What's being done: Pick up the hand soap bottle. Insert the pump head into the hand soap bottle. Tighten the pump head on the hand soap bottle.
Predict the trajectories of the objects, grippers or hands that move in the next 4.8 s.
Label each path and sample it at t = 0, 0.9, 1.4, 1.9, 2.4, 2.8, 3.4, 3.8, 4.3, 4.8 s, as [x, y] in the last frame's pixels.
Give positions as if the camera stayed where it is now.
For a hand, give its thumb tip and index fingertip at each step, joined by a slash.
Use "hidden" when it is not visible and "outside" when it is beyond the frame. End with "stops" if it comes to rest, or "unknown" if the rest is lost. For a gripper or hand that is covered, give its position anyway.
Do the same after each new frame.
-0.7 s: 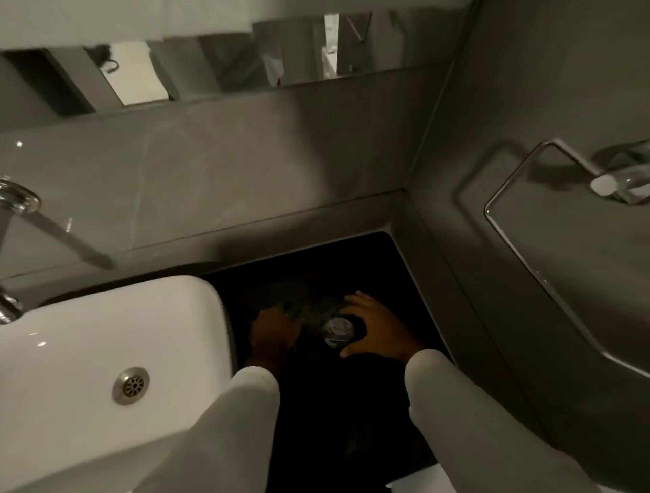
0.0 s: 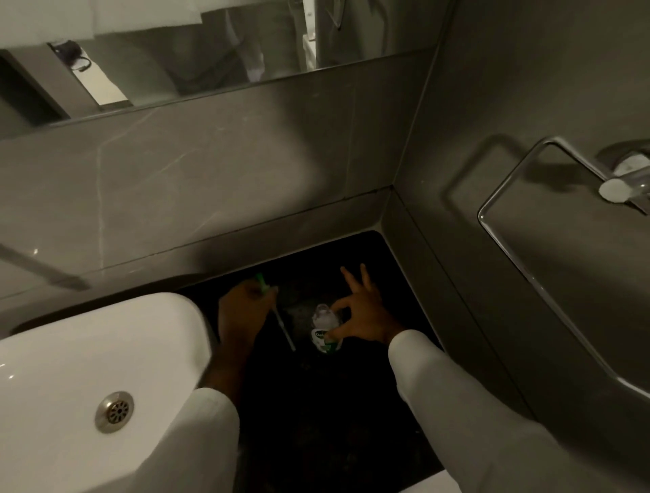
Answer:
green pump head with tube: [268, 295] [325, 291] [328, 297] [321, 294] [324, 295] [322, 298] [325, 300] [324, 295] [321, 296] [321, 304]
left hand: [274, 284]/[267, 286] [325, 308]/[328, 297] [332, 315]/[319, 280] [324, 311]/[309, 282] [335, 308]/[317, 276] [331, 311]/[317, 285] [334, 315]/[320, 305] [322, 313]/[317, 299] [316, 302]/[316, 278] [324, 293]/[316, 288]
right hand: [329, 335]/[333, 324] [330, 332]/[333, 316] [329, 329]/[335, 314] [328, 329]/[334, 316] [327, 330]/[335, 303] [328, 331]/[335, 311] [332, 326]/[332, 307] [328, 326]/[332, 311] stops

